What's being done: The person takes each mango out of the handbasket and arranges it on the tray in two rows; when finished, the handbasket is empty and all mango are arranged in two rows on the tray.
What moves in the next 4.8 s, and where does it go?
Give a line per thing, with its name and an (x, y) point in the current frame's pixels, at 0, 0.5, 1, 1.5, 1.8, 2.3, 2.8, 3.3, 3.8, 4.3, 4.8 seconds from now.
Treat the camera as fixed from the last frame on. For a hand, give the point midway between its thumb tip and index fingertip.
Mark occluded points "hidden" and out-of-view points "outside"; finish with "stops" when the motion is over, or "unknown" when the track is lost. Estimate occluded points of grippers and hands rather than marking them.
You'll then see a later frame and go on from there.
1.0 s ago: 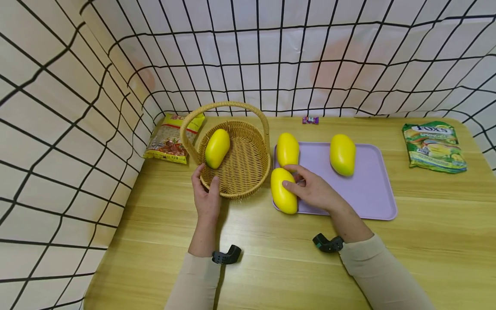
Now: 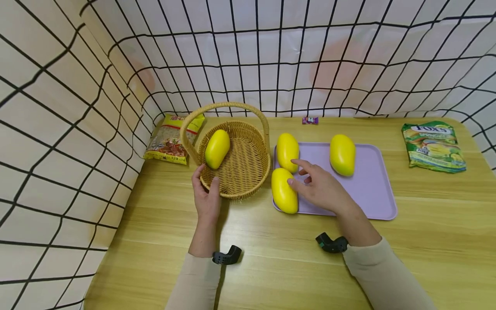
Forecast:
right hand: (292, 171) (256, 177) (223, 153) (215, 135) (216, 132) (216, 137) (215, 139) (215, 139) (216, 140) (216, 140) (217, 134)

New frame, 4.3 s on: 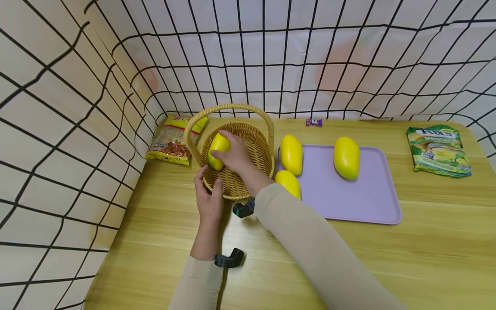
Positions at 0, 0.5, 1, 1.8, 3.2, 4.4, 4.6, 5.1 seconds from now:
yellow mango: (219, 151) (219, 146) (221, 145) (250, 170) (340, 192) (341, 196) stops
right hand: (220, 141) (221, 135) (221, 135) (248, 163) (334, 183) (336, 187) stops

